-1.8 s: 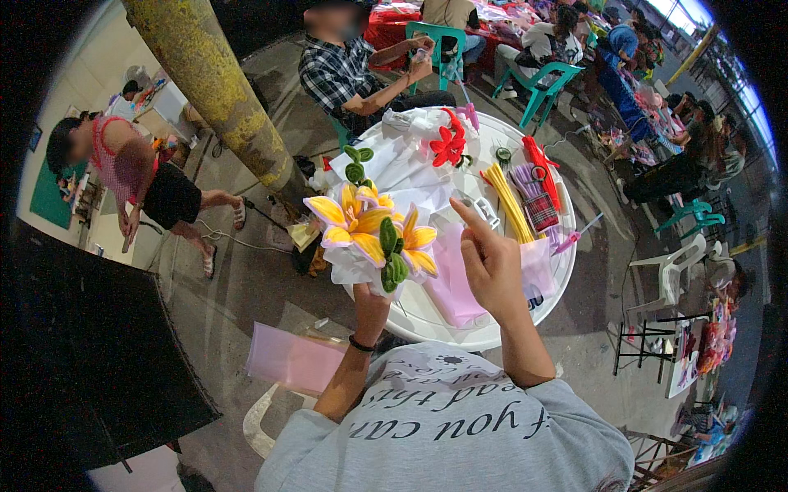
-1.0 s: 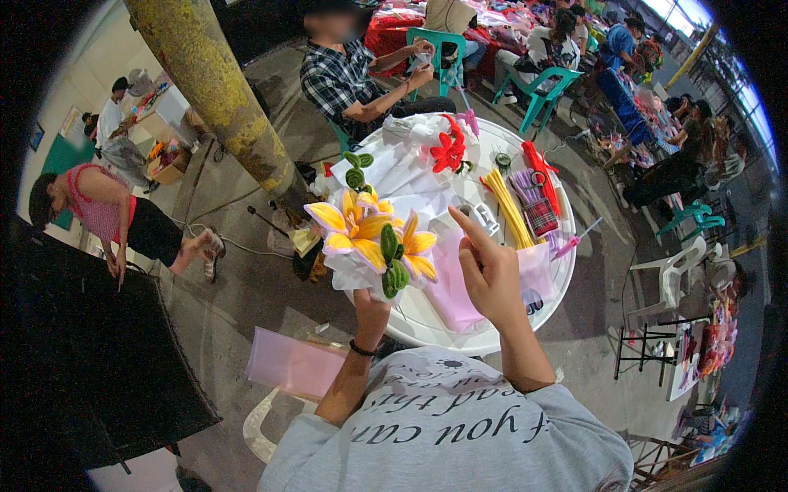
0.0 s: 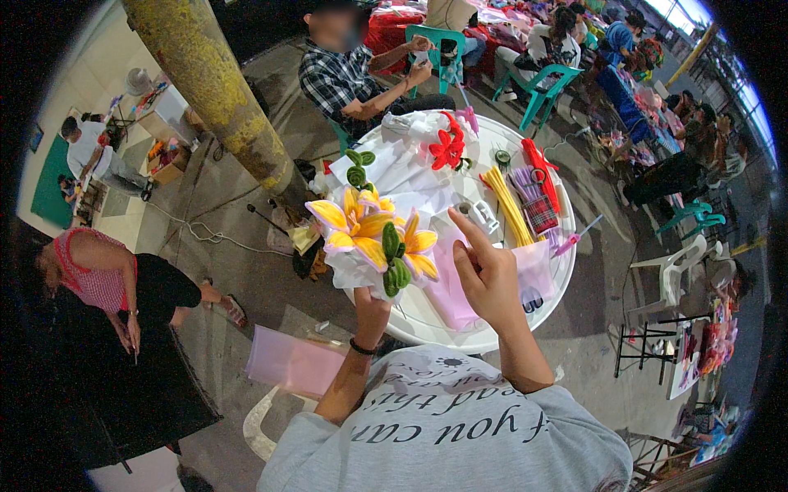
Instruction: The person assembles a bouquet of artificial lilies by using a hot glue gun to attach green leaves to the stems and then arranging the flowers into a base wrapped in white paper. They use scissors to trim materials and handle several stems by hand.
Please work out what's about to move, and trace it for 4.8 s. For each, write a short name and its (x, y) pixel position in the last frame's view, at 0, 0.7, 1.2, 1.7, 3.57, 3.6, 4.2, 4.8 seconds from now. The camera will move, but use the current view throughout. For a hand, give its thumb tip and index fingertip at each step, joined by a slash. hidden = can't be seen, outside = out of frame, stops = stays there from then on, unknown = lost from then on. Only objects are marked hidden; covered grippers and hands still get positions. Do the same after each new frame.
right hand: (456, 251)/(453, 212) (455, 253)/(450, 217) (454, 258)/(449, 219) (457, 257)/(450, 220) (456, 259)/(448, 222) (456, 259)/(447, 222) (454, 261)/(445, 224) (451, 268)/(445, 227)

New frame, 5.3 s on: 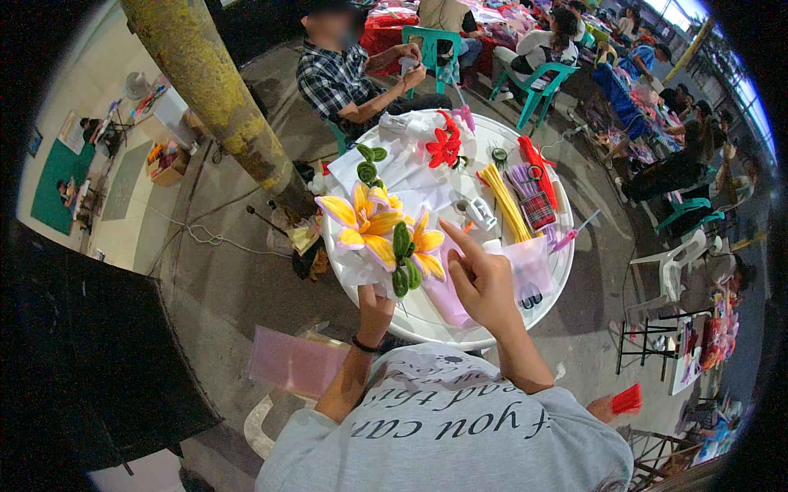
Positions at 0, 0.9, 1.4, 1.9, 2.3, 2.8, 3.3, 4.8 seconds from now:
yellow lily bouquet in white paper: (379, 236) (384, 232) (384, 229) (408, 224) (419, 220) (424, 215) stops
left hand: (400, 286)/(381, 264) (401, 281)/(384, 256) (399, 281)/(384, 259) (415, 286)/(414, 257) (434, 278)/(428, 243) (443, 273)/(426, 238) (428, 273)/(405, 245) (425, 276)/(404, 249)
right hand: (450, 262)/(445, 222) (456, 255)/(449, 217) (457, 253)/(453, 212) (463, 263)/(462, 232) (445, 252)/(447, 235) (453, 238)/(458, 227) (470, 231)/(475, 220) (461, 247)/(463, 230)

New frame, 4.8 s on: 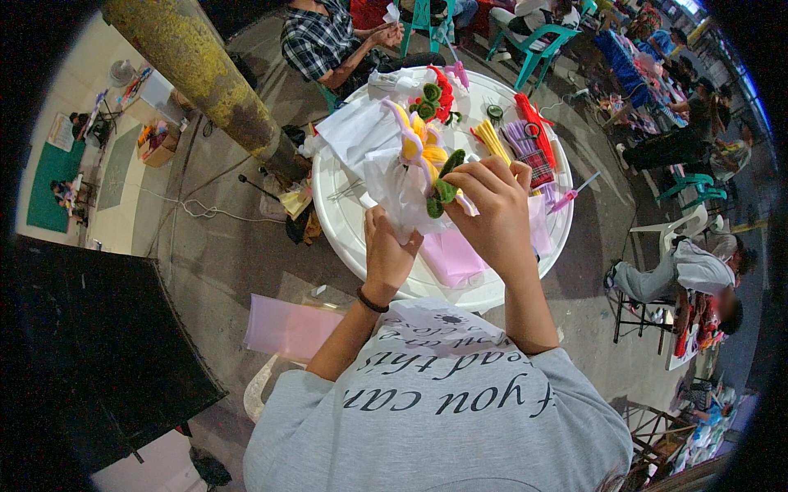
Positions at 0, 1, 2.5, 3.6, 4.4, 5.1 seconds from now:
yellow lily bouquet in white paper: (416, 170) (416, 191) (510, 203) (527, 169) (536, 169) (541, 168)
pink hot glue gun: (564, 200) (564, 200) (564, 200) (597, 177) stops
left hand: (415, 234)/(392, 206) (395, 249)/(409, 225) (522, 251)/(515, 236) (543, 206)/(521, 190) (546, 206)/(524, 196) (547, 205)/(528, 194)
right hand: (449, 201)/(451, 183) (471, 253)/(476, 225) (565, 212)/(569, 193) (585, 190)/(584, 181) stops

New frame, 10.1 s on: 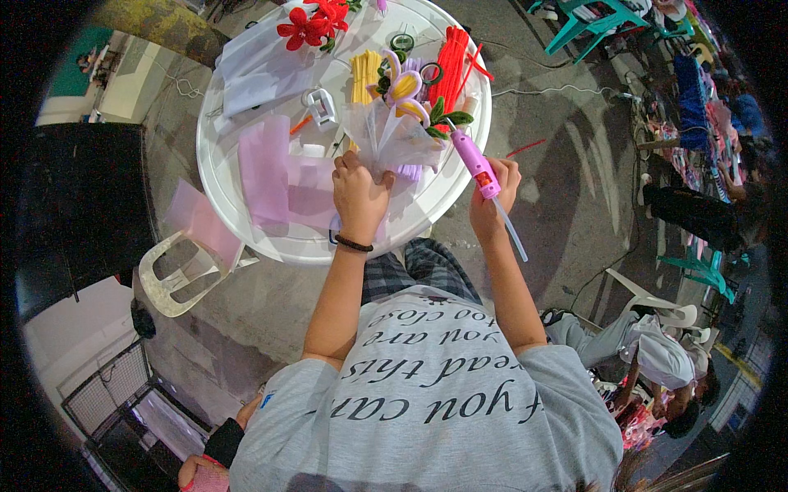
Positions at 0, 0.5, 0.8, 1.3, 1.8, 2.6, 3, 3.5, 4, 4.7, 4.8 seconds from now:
yellow lily bouquet in white paper: (395, 122) (396, 121) (394, 121) (395, 124) (395, 124) (395, 124) (392, 123) (391, 124) (386, 121) (371, 133) (367, 129)
left hand: (387, 175)/(353, 154) (387, 175)/(352, 154) (387, 175)/(351, 154) (385, 176)/(351, 152) (383, 177)/(347, 149) (384, 176)/(348, 149) (383, 175)/(346, 147) (384, 174)/(348, 149) (381, 173)/(345, 148) (368, 180)/(336, 163) (368, 180)/(338, 163)

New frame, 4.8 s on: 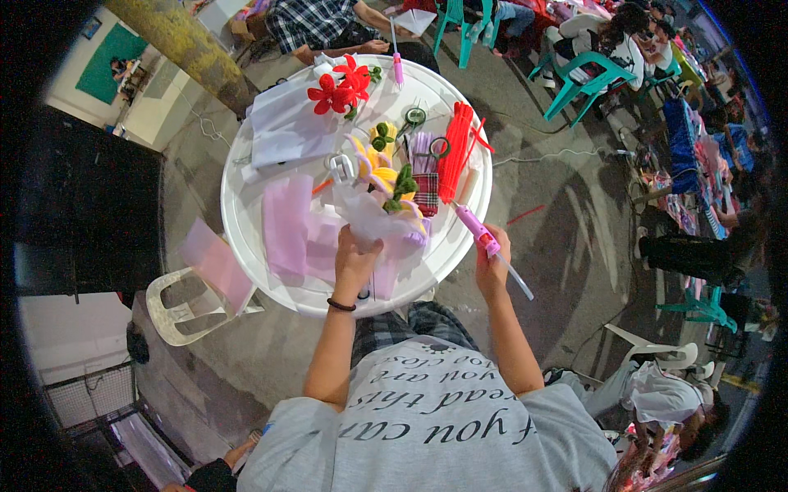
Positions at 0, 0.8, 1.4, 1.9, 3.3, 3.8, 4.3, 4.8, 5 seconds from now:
yellow lily bouquet in white paper: (380, 197) (317, 223) (307, 230) (313, 227) (310, 226) (309, 228) (307, 221) (302, 198) (296, 197)
pink hot glue gun: (478, 230) (455, 236) (441, 250) (439, 249) (444, 241) (449, 244) (470, 255) (460, 252) (459, 250)
left hand: (380, 243)/(353, 226) (335, 273)/(325, 251) (322, 279)/(312, 257) (322, 277)/(318, 255) (325, 277)/(318, 256) (326, 280)/(318, 257) (320, 274)/(315, 249) (306, 250)/(301, 227) (298, 246)/(298, 226)
right hand: (477, 239)/(480, 228) (459, 245)/(456, 234) (447, 254)/(440, 245) (447, 253)/(443, 239) (464, 233)/(457, 227) (469, 233)/(461, 229) (481, 273)/(485, 262) (445, 274)/(456, 270) (443, 272)/(456, 271)

